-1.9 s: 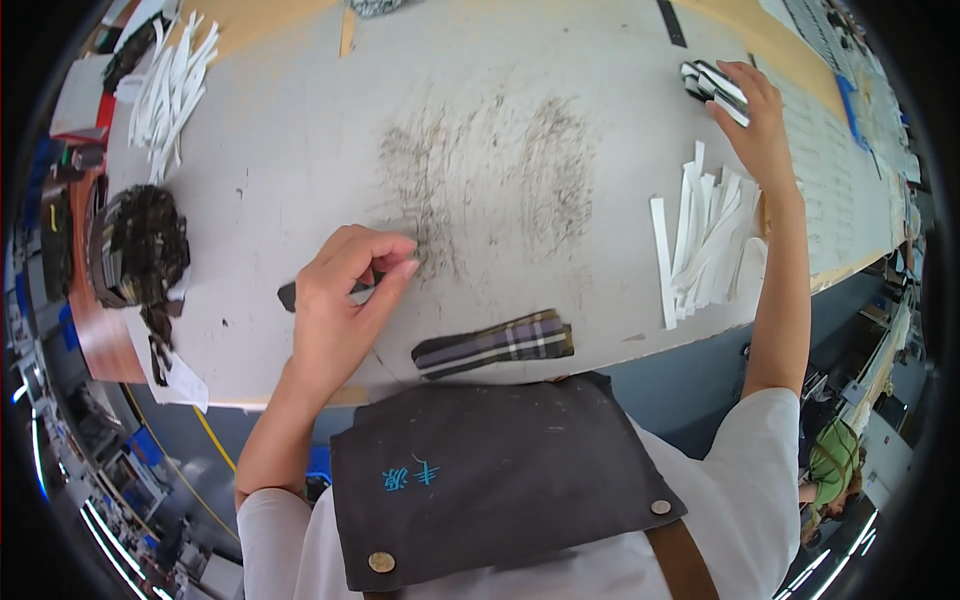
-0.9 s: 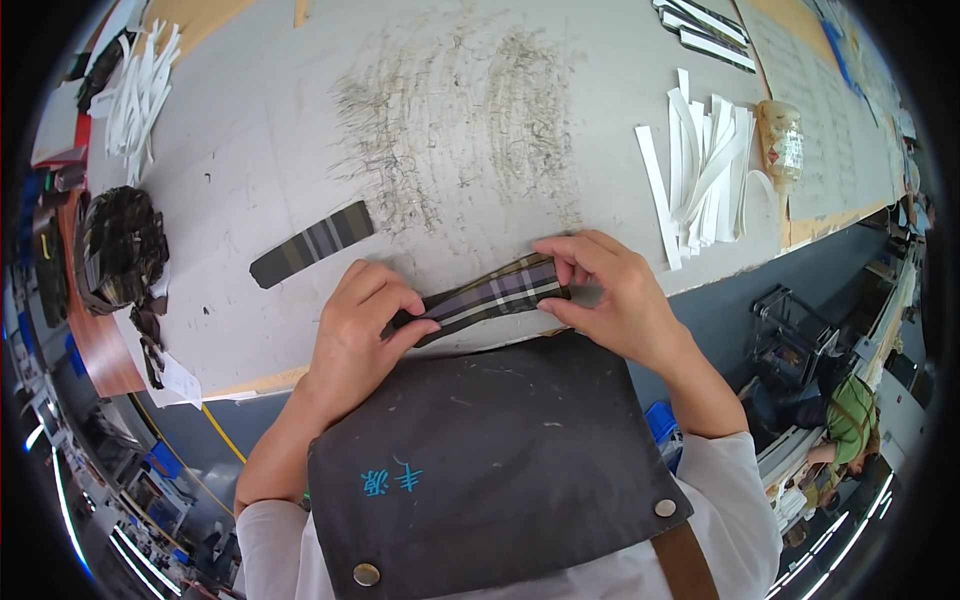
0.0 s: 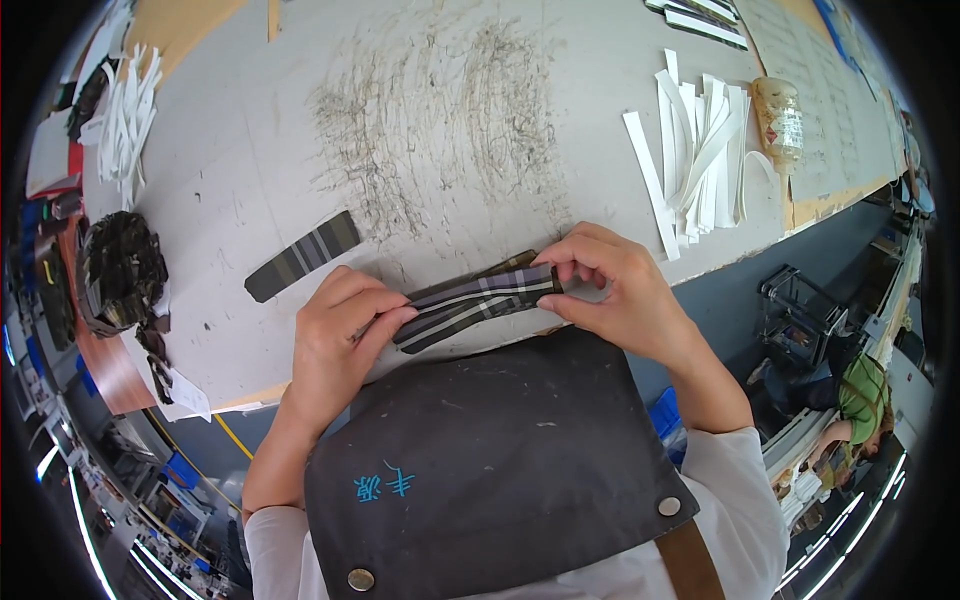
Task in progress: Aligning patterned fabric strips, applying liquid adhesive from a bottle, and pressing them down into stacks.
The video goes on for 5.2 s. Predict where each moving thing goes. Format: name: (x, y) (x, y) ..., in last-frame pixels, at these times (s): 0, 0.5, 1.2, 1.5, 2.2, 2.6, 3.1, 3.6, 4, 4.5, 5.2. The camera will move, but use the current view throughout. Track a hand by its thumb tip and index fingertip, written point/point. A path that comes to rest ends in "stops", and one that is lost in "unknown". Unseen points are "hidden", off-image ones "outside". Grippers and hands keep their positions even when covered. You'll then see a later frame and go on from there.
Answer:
purple plaid fabric strip: (477, 291) (467, 238) (457, 172) (445, 130) (419, 52) (413, 47) (405, 41) stops
purple plaid fabric strip: (468, 319) (468, 319) (468, 319) (468, 319) (468, 319) (468, 319) (468, 319) (468, 319) (472, 307) (470, 305) (456, 257)
left hand: (406, 314)/(398, 305) (396, 272)/(384, 266) (382, 204)/(374, 201) (362, 149)/(375, 131) (362, 78)/(363, 70) (362, 68)/(361, 56) (373, 92)/(380, 57) (420, 293)/(401, 263) (455, 336)/(432, 314) (451, 321)/(442, 311) (424, 277)/(420, 260)
right hand: (550, 304)/(544, 265) (545, 270)/(552, 247) (539, 191)/(542, 179) (551, 125)/(538, 136) (506, 35)/(523, 50) (506, 34)/(516, 29) (512, 73)/(480, 26) (520, 238)/(498, 192) (520, 317)/(503, 287) (521, 314)/(506, 284) (534, 253)/(521, 236)

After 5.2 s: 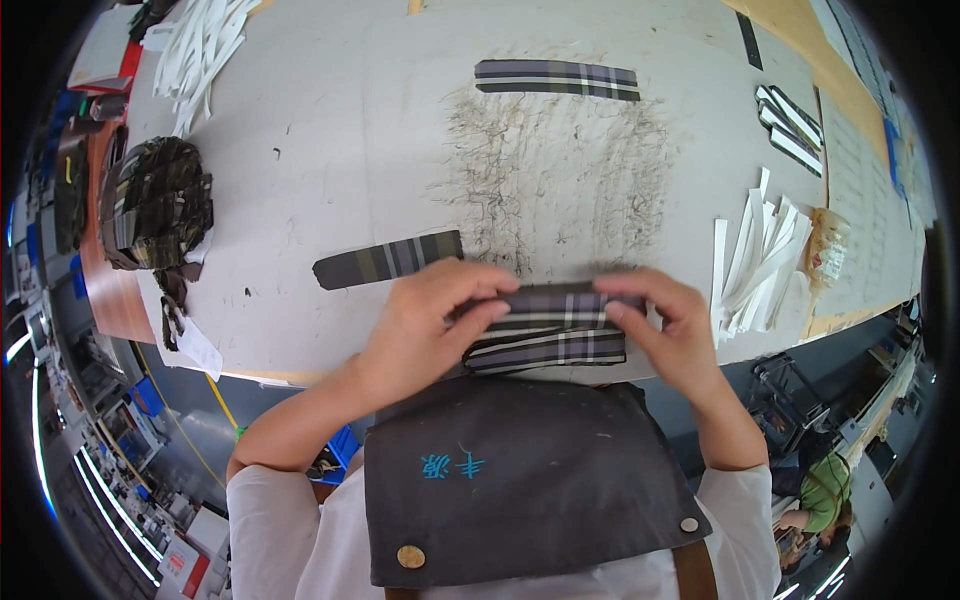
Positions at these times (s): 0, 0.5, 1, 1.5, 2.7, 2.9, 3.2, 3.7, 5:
purple plaid fabric strip: (549, 304) (564, 120) stops
dark olive plaid fabric strip: (387, 261) (387, 261) (387, 261) (415, 269) (571, 201) (577, 201) (568, 214) (546, 280) (548, 207)
left hand: (504, 308)/(507, 292) (499, 113)/(499, 102) (400, 244)/(389, 215) (390, 263)/(373, 257) (496, 201)/(493, 160) (506, 190)/(506, 151) (501, 190)/(510, 170) (472, 262)/(487, 253) (486, 215)/(489, 205)
right hand: (605, 313)/(601, 296) (633, 126)/(630, 112) (592, 293)/(584, 274) (494, 259)/(483, 223) (631, 201)/(622, 190) (642, 208)/(635, 188) (648, 213)/(643, 186) (633, 249)/(632, 223) (634, 204)/(631, 193)

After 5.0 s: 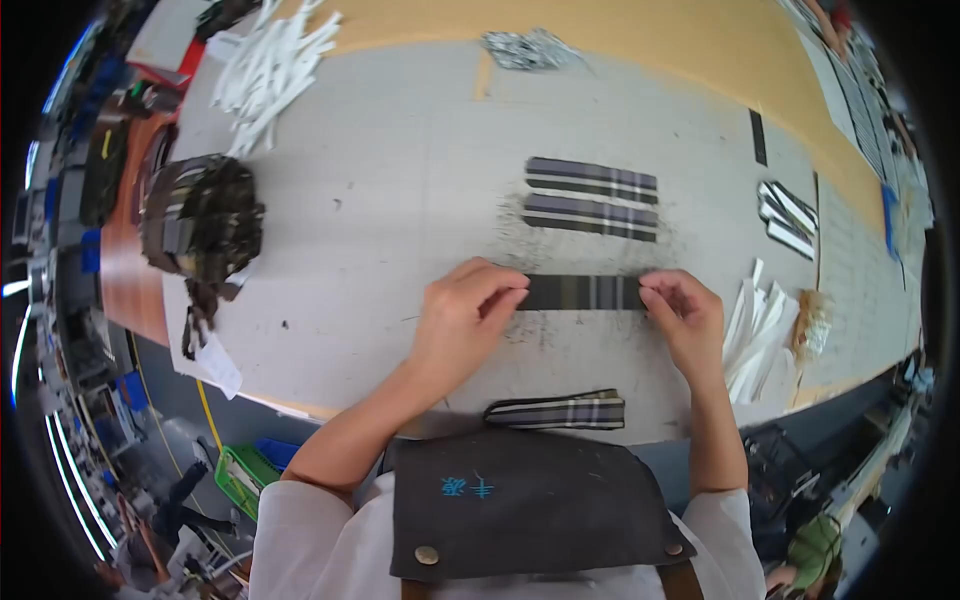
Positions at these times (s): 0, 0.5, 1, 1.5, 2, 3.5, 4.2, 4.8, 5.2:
dark olive plaid fabric strip: (581, 292) (599, 256) stops
purple plaid fabric strip: (557, 412) (557, 412) (557, 412) (552, 413) (590, 311) (599, 287) stops
mustard plaid fabric strip: hidden hidden hidden hidden (561, 408) (559, 408) (593, 321) stops
left hand: (527, 291)/(531, 283) (534, 247)/(538, 238) (514, 273)/(516, 257) (526, 419)/(516, 407) (537, 310)/(542, 299) (520, 411)/(518, 401) (536, 313)/(541, 296) (483, 337)/(505, 317) (483, 383)/(496, 358)
right hand: (649, 295)/(648, 286) (654, 268)/(656, 259) (672, 300)/(672, 282) (581, 430)/(577, 401) (640, 325)/(644, 311) (580, 425)/(584, 400) (650, 332)/(655, 325) (657, 370)/(655, 342) (607, 409)/(614, 375)

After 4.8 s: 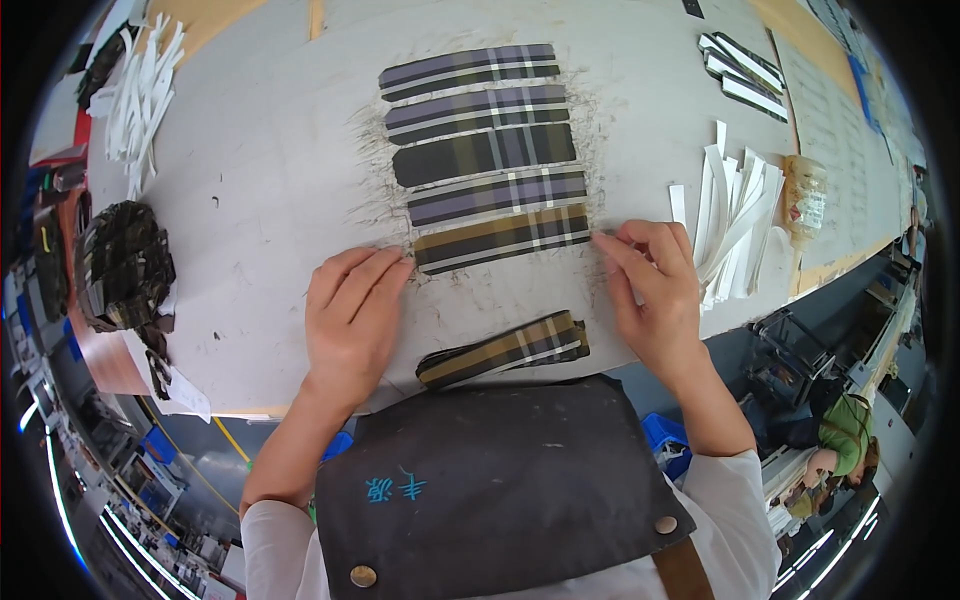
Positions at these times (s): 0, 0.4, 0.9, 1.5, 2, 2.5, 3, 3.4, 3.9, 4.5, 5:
stack of plaid fabric strips: (502, 351) (502, 351) (508, 347) (513, 345) (525, 342) (523, 343) (519, 343) (524, 346) (508, 355) stops
left hand: (395, 290)/(406, 262) (413, 341)/(410, 311) (464, 374)/(470, 333) (452, 372)/(460, 329) (493, 358)/(506, 324) (488, 361)/(498, 331) (486, 358)/(493, 331) (491, 356)/(501, 323) (472, 189)/(489, 153) (468, 161)/(454, 98) (416, 203)/(403, 154)
right hand: (618, 272)/(604, 239) (567, 333)/(559, 293) (555, 362)/(545, 322) (574, 357)/(579, 318) (568, 356)/(581, 324) (560, 362)/(577, 325) (588, 352)/(607, 318) (681, 232)/(690, 200) (549, 192)/(537, 139) (575, 150)/(570, 84) (800, 187)/(834, 169)

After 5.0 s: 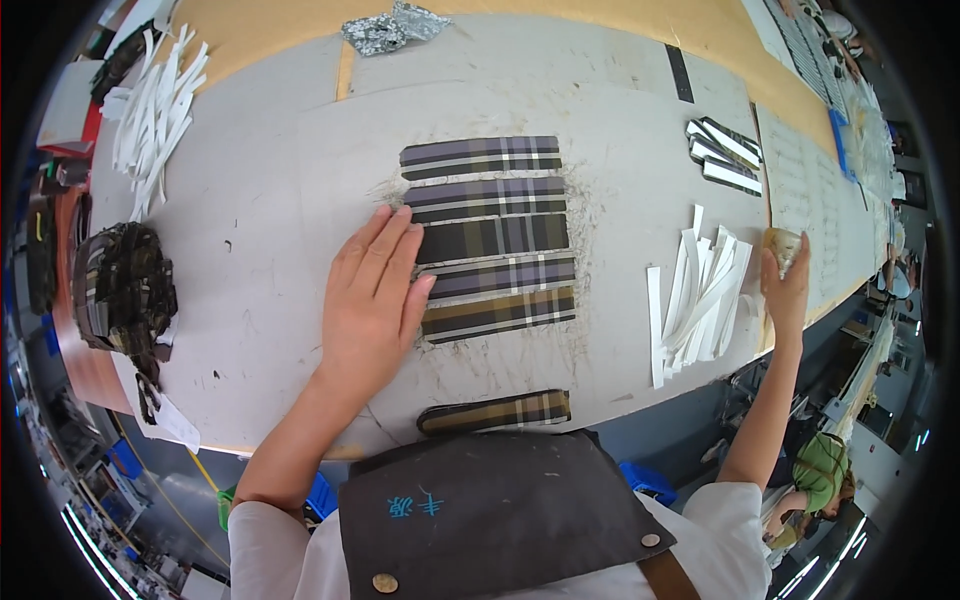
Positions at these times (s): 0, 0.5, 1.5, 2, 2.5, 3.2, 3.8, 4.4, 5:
glue squeeze bottle: (782, 252) (720, 142) (648, 66) (651, 47) (617, 73) (532, 182) (681, 79) (586, 88) (473, 83)
crumpled gray and white rag: (394, 30) (394, 30) (405, 29) (390, 139) (409, 176) (376, 226) (301, 69) (288, 83) (281, 89)
left hand: (419, 275)/(412, 229) (432, 251)/(435, 209) (399, 30)/(398, 2) (346, 128)/(393, 101) (421, 179)/(418, 159) (369, 154)/(363, 213) (318, 93)/(298, 72) (287, 91)/(289, 46) (439, 244)/(433, 200)
right hand: (767, 250)/(801, 229) (767, 138)/(731, 104) (684, 72)/(664, 42) (700, 63)/(649, 8) (660, 68)/(635, 29) (566, 242)/(596, 58) (719, 98)/(688, 48) (597, 95)/(601, 49) (450, 128)/(515, 36)

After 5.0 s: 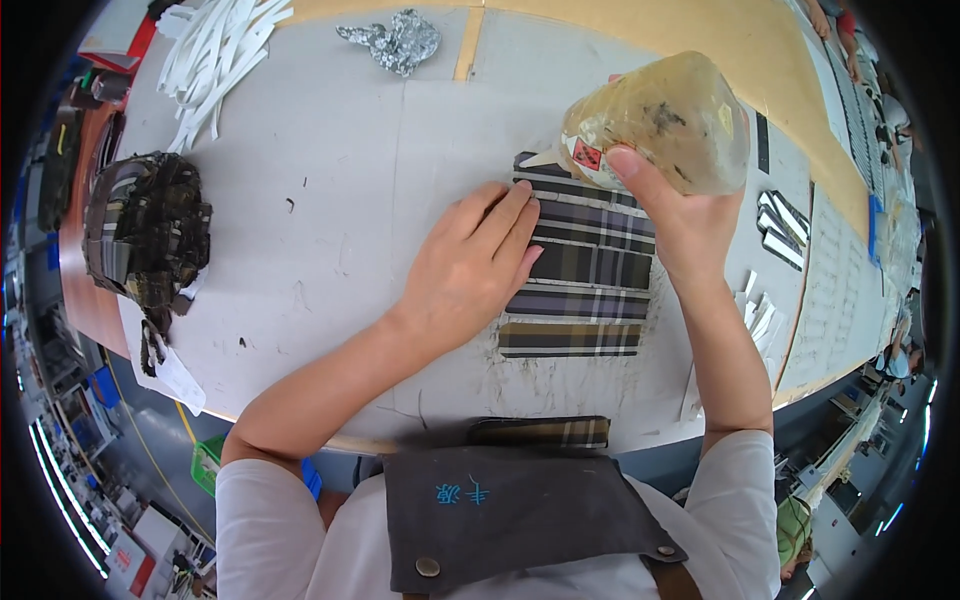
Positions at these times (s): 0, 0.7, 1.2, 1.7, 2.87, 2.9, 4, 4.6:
glue squeeze bottle: (655, 127) (649, 117) (695, 135) (769, 179) (781, 199) (788, 206) (736, 217) (670, 202)
left hand: (522, 253)/(531, 208) (517, 250)/(529, 208) (511, 247)/(527, 209) (501, 242)/(520, 206) (499, 240)/(514, 210) (498, 240)/(513, 211) (484, 259)/(502, 228) (492, 264)/(506, 236)
right hand: (598, 153)/(671, 81) (606, 146)/(637, 95) (660, 155)/(682, 125) (745, 185)/(766, 163) (753, 203)/(786, 168) (759, 206)/(793, 171) (695, 239)/(751, 182) (628, 234)/(668, 145)

